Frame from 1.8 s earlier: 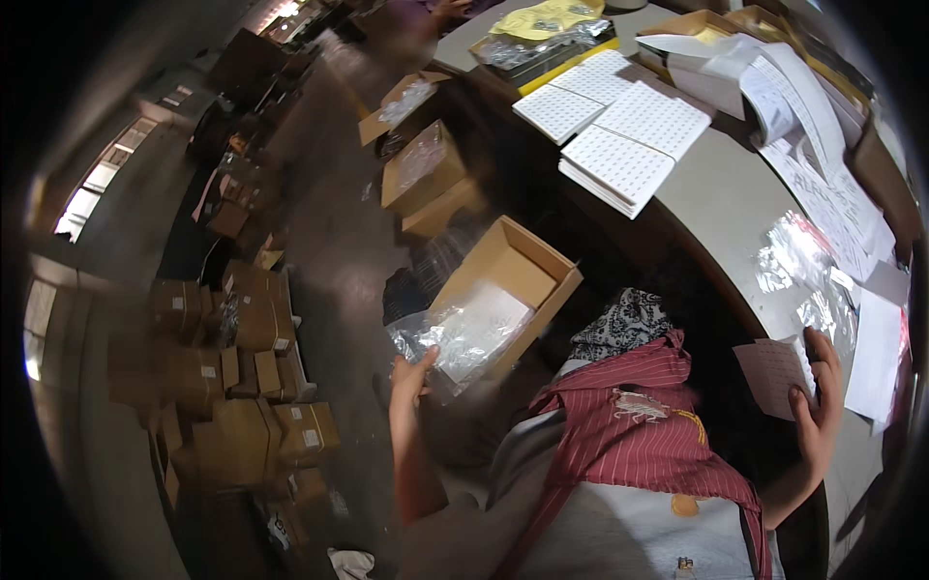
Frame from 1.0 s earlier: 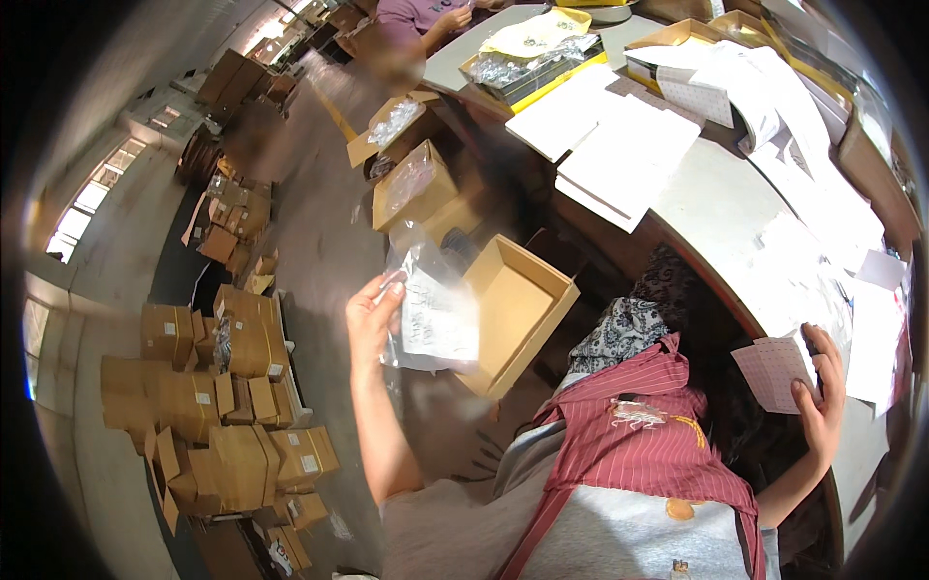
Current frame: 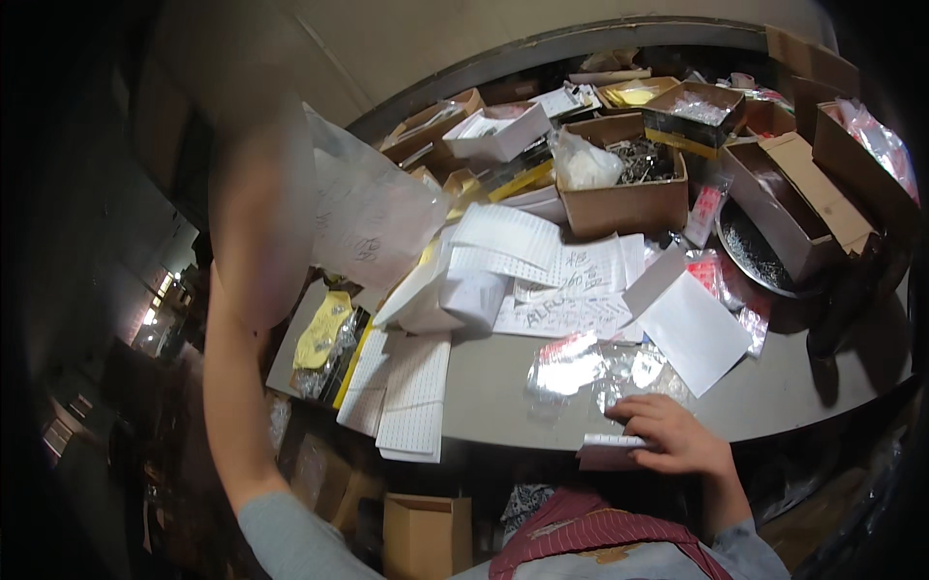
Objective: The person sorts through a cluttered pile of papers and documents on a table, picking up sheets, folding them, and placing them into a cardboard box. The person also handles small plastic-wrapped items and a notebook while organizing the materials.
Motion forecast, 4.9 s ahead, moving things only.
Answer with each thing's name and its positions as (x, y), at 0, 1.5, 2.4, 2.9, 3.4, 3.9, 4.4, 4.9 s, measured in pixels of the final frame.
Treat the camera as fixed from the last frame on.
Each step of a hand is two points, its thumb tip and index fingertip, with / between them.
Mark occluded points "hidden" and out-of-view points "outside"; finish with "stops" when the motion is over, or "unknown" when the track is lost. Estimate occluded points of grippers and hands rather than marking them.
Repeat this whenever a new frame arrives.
clear plastic bag with handwritten note: (370, 210) (410, 82) (593, 132) (590, 159) stops
shallow open cardboard box: (427, 536) hidden hidden (429, 543) (447, 524) (600, 500) (607, 519) (607, 519)
folded white sticker sheet: (613, 451) (615, 452) (606, 449) (617, 446) (632, 444) (696, 451) (730, 455) (636, 474)
small clear packet with round stickers: hidden hidden (608, 401) hidden hidden hidden (621, 417) (606, 534)
left hand: (269, 185)/(269, 178) (364, 51)/(375, 39) (498, 100)/(495, 89) (407, 505)/(402, 517) (464, 576)/(466, 559) (612, 561)/(622, 546) (594, 464)/(613, 448) (605, 419)/(626, 414)
right hand: (638, 457)/(636, 437) (634, 458)/(634, 440) (630, 462)/(625, 441) (643, 452)/(651, 428) (651, 443)/(652, 418) (723, 458)/(706, 413) (779, 466)/(768, 421) (670, 470)/(667, 444)

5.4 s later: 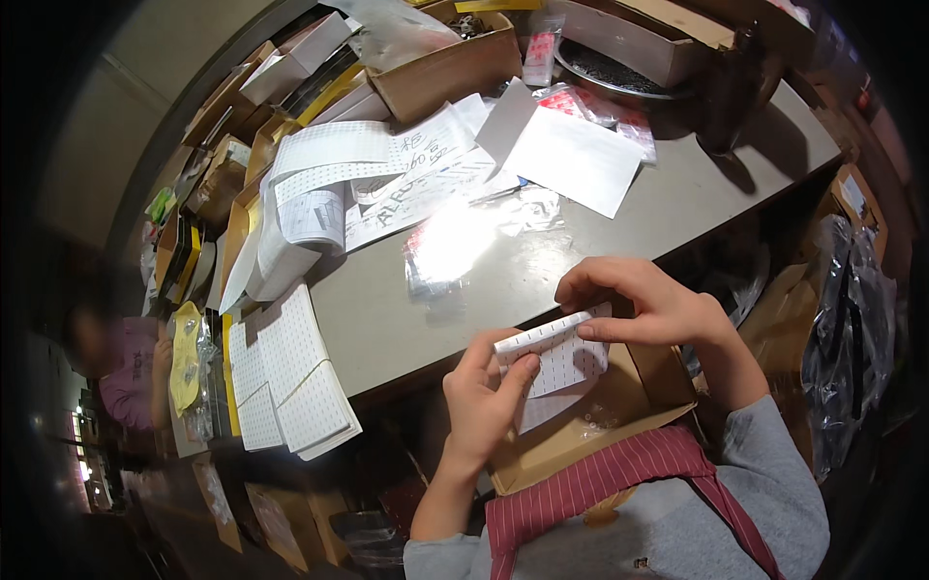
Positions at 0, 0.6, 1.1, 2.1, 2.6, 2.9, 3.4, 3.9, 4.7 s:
folded white sticker sheet: (557, 360) (551, 357) (537, 359) (539, 363) (530, 364) (520, 369) (524, 360) (525, 361) (536, 365)
left hand: (532, 359)/(522, 335) (521, 364)/(512, 339) (512, 362)/(505, 345) (487, 361)/(495, 344) (478, 364)/(480, 349) (478, 365)/(479, 351) (472, 361)/(473, 348) (473, 365)/(472, 351) (484, 361)/(486, 351)
right hand: (589, 332)/(568, 294) (602, 317)/(590, 299) (531, 268)/(502, 242) (530, 282)/(531, 266) (547, 300)/(540, 279) (541, 344)/(538, 328) (487, 297)/(491, 287) (541, 287)/(524, 266) (509, 256)/(503, 240)

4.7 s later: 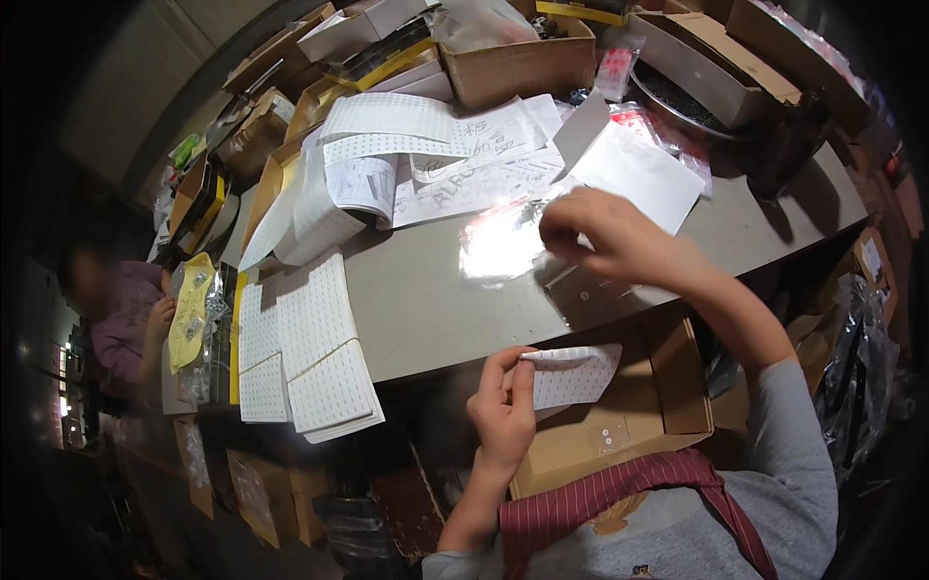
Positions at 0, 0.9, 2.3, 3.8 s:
right hand: (565, 263)/(563, 246) (581, 208)/(584, 197) (559, 356)/(539, 337) (566, 215)/(569, 207)

